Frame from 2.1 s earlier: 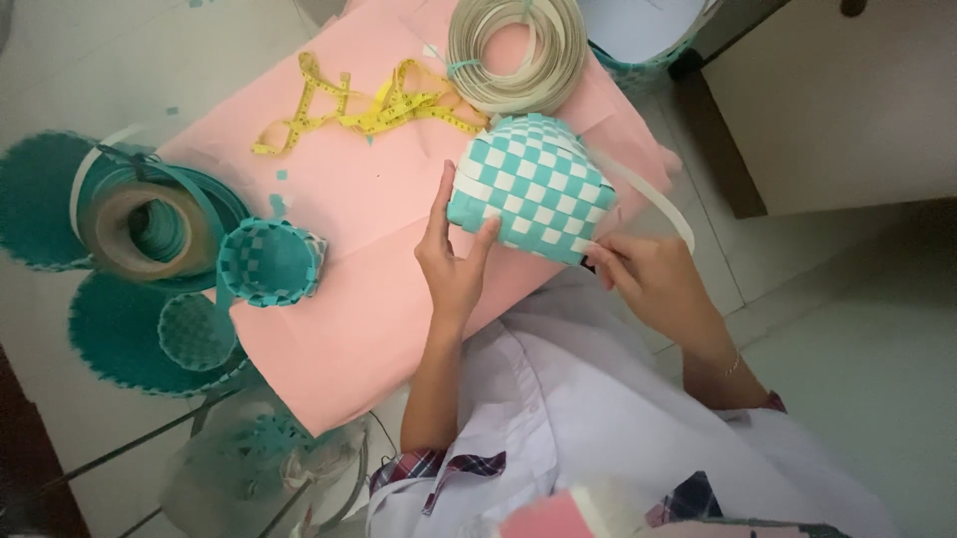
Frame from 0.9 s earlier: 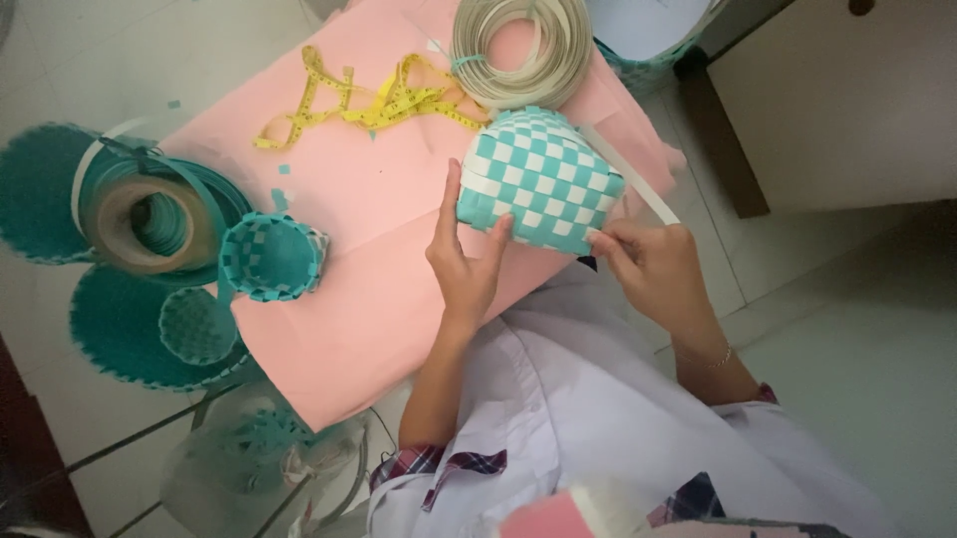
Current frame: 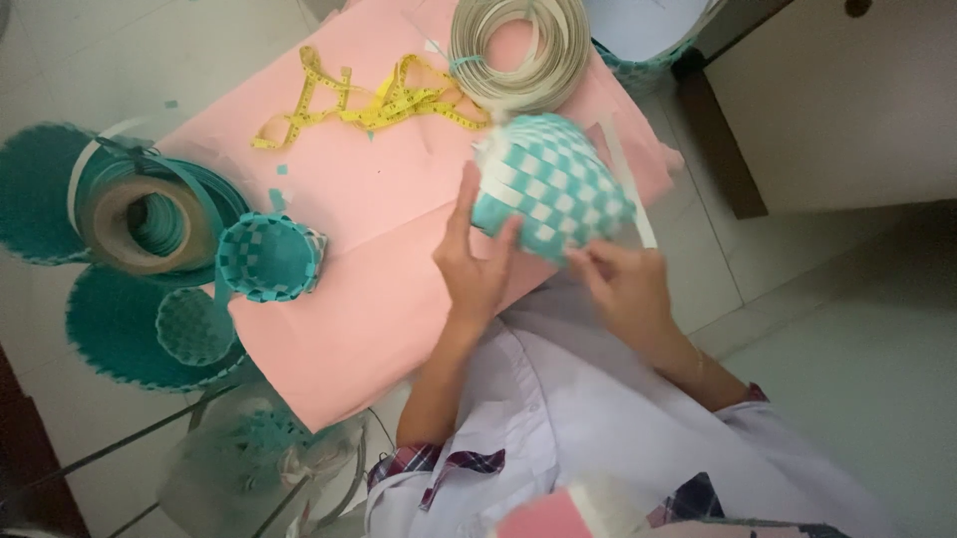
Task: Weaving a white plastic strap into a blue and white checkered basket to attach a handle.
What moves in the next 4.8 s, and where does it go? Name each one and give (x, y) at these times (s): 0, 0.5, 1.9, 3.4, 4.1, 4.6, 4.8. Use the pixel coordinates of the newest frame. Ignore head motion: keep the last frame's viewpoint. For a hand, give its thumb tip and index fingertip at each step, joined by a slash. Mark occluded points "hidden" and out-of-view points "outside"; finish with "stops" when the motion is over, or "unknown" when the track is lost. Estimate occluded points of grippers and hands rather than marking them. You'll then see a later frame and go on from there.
teal and white checkered basket: (550, 187) (533, 176) (531, 176) (537, 182) stops
white plastic handle strap: (630, 182) (650, 195) stops
left hand: (511, 210)/(461, 166) (504, 207)/(444, 153) (512, 225)/(478, 166) (518, 234)/(484, 173) stops
right hand: (578, 246)/(578, 266) (582, 239)/(589, 253) (509, 223)/(493, 167) (512, 231)/(499, 177) stops

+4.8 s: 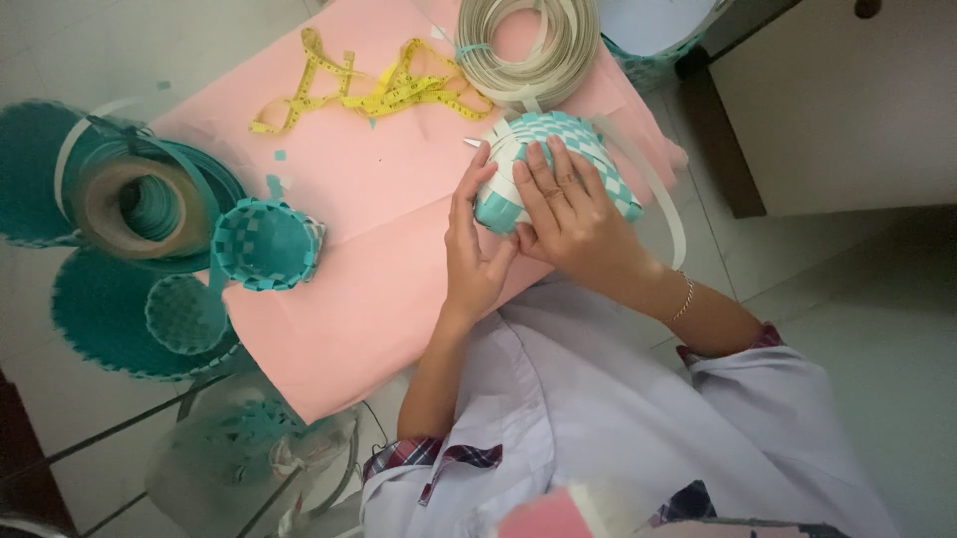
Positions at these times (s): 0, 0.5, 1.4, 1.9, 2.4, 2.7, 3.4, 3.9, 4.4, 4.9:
teal and white checkered basket: (550, 178) (541, 184) (527, 176) (525, 177) (546, 169) (549, 173) (549, 176) (553, 175) (547, 173) (543, 175)
white plastic handle strap: (659, 191) (649, 182) (641, 185) (641, 187) (678, 179) (680, 176) (675, 176) (693, 190) (680, 161) (677, 148)
left hand: (522, 229)/(495, 162) (511, 199)/(471, 150) (515, 193)/(445, 145) (487, 187)/(448, 152) (506, 204)/(454, 131) (529, 217)/(492, 136) (529, 200)/(495, 137) (527, 229)/(506, 156) (505, 216)/(528, 175) (498, 223)/(515, 184)
right hand: (522, 220)/(513, 166) (619, 218)/(633, 205) (571, 254)/(577, 278) (571, 252)/(572, 270) (562, 224)/(629, 157) (553, 242)/(598, 145) (554, 243)/(603, 151) (563, 238)/(617, 146) (558, 235)/(589, 140) (550, 235)/(579, 137)

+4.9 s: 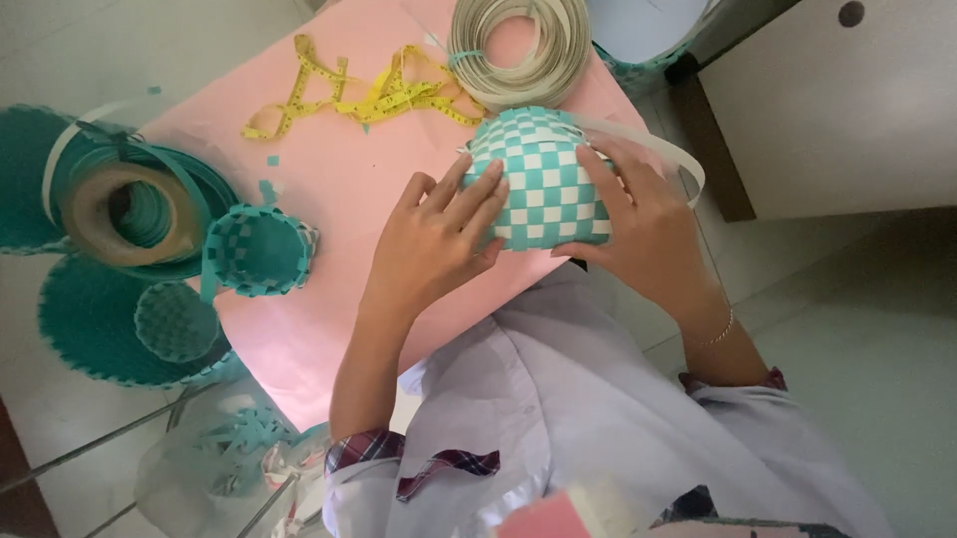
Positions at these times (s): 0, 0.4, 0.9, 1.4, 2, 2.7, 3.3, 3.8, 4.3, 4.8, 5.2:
white plastic handle strap: (670, 152) (670, 147) (670, 149) (667, 155) (666, 155) (667, 157) (631, 133) (650, 170) (642, 195) (645, 207) (652, 199)
left hand: (494, 227)/(511, 188) (496, 228)/(508, 188) (495, 229)/(512, 190) (507, 232)/(518, 189) (505, 232)/(515, 191) (501, 220)/(515, 192) (516, 247)/(503, 174) (533, 237)/(514, 148) (514, 208)/(484, 128) (513, 197)/(486, 122) (509, 199)/(489, 126)
right hand: (546, 238)/(574, 142) (544, 243)/(570, 144) (539, 247)/(563, 153) (532, 236)/(520, 189) (531, 239)/(520, 190) (532, 232)/(519, 188) (600, 205)/(603, 170) (611, 226)/(619, 249) (605, 230)/(603, 255) (604, 238)/(602, 257) (594, 242)/(600, 267)

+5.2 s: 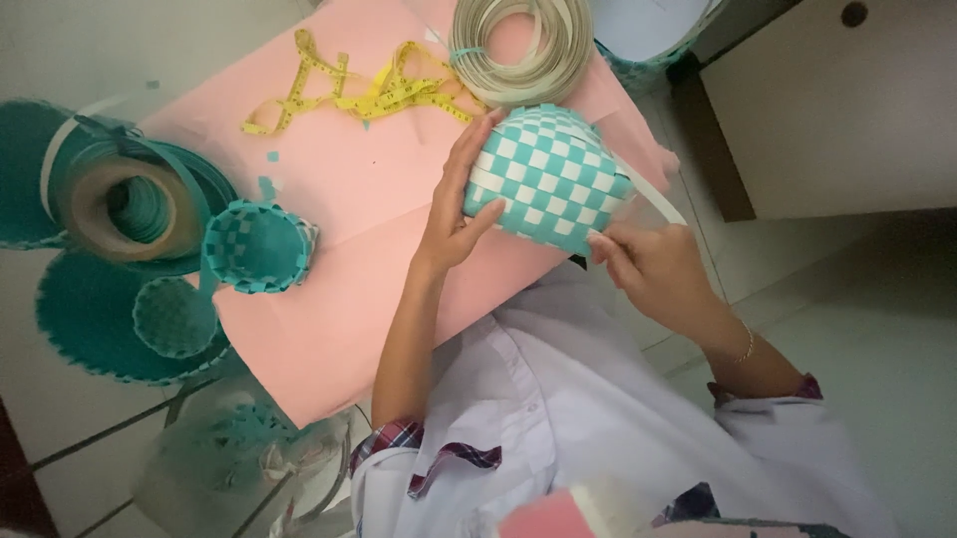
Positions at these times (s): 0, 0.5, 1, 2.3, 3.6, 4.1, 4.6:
teal and white checkered basket: (547, 178) (515, 180) (507, 188) (514, 170) (430, 168) (367, 108) (347, 66)
white plastic handle strap: (653, 196) (632, 197) (626, 203) (673, 174) (555, 228) (303, 8) outside
left hand: (510, 195)/(490, 121) (456, 191)/(439, 189) (432, 208)/(425, 210) (438, 208)/(439, 222) (441, 237)/(389, 178) (390, 162)/(266, 115) (278, 90)/(237, 31)
right hand: (594, 239)/(600, 264) (557, 256)/(569, 273) (541, 274)/(552, 287) (523, 238)/(565, 171) (620, 228)/(615, 200) (504, 123)/(513, 78) (421, 25)/outside

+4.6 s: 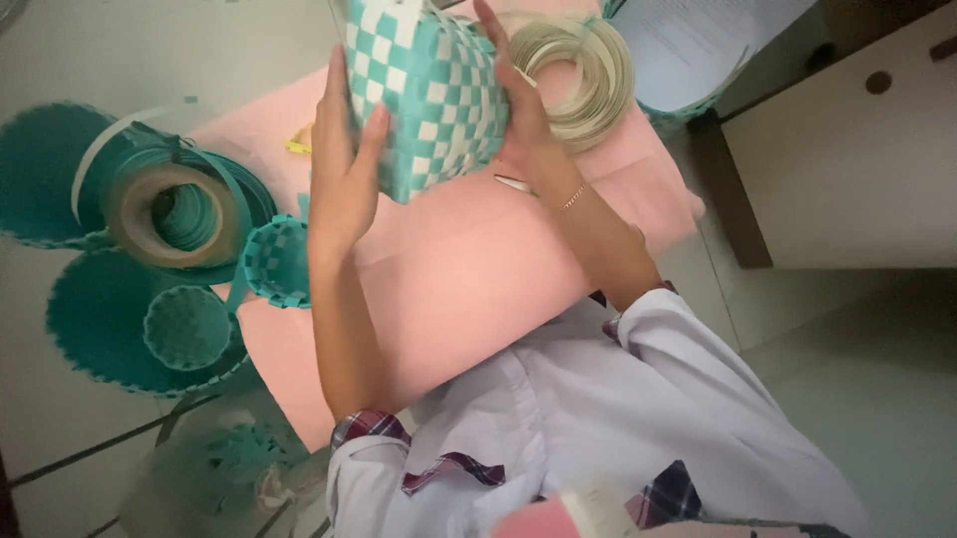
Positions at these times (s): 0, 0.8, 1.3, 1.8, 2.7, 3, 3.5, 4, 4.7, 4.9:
teal and white checkered basket: (426, 93) (452, 78) (448, 89) (447, 89) (449, 118) (443, 177) (420, 177) (315, 108) (426, 147) (439, 149)
white plastic handle strap: (425, 13) outside outside outside outside outside outside outside (162, 91) (204, 52)
left hand: (376, 108)/(334, 53) (421, 149)/(432, 138) (410, 150)/(431, 144) (423, 141)/(433, 148) (376, 137)/(361, 100) (399, 120)/(392, 97) (367, 114)/(357, 110) (144, 158)/(135, 137) (302, 116)/(313, 120) (331, 107)/(342, 130)
right hand: (499, 61)/(483, 2) (517, 48)/(503, 22) (503, 52)/(492, 29) (506, 50)/(493, 27) (511, 61)/(497, 39) (470, 99)/(457, 82) (486, 68)/(450, 68) (411, 253)/(452, 133) (422, 255)/(499, 177) (430, 255)/(510, 170)

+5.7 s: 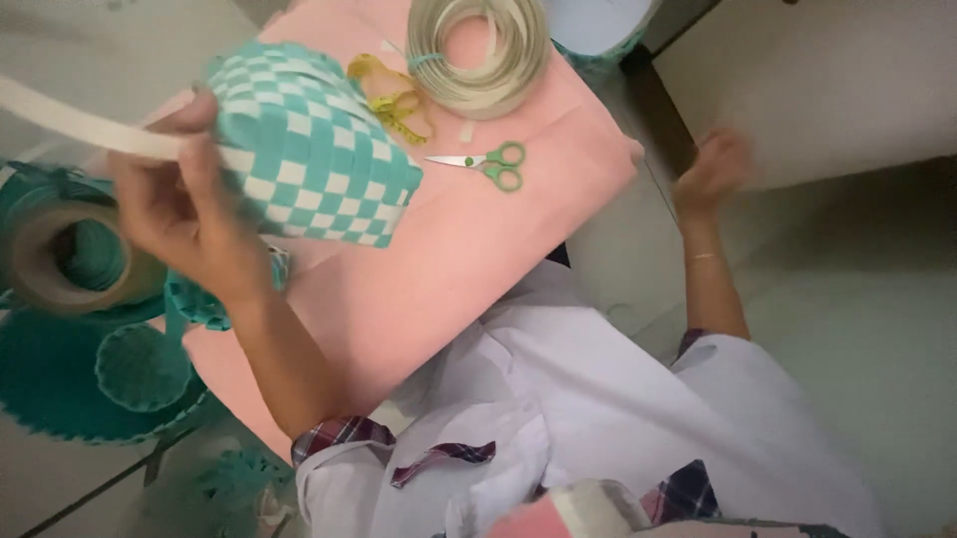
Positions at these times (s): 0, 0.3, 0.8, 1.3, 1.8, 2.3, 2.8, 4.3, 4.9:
teal and white checkered basket: (307, 145) (328, 195) (309, 208) (215, 230) (188, 251) (222, 248) (211, 249) (234, 129) (288, 131)
white plastic handle strap: (67, 120) (91, 204) (89, 245) outside outside outside outside outside (24, 159)
short teal strap piece: hidden hidden hidden hidden hidden (597, 106) (350, 152) hidden hidden
left hand: (186, 150)/(194, 118) (187, 201)/(180, 173) (153, 240)/(144, 219) (16, 293)/(23, 266) outside (46, 286)/(40, 267) (26, 250)/(50, 239) (69, 156)/(61, 111) (145, 136)/(153, 113)
right hand: (714, 145)/(693, 146) (576, 286)/(581, 253) (586, 275)/(595, 251) (601, 314)/(600, 291) (641, 270)/(635, 269) (609, 92)/(593, 89) (411, 186)/(400, 165) (323, 214)/(307, 79) (356, 218)/(363, 94)

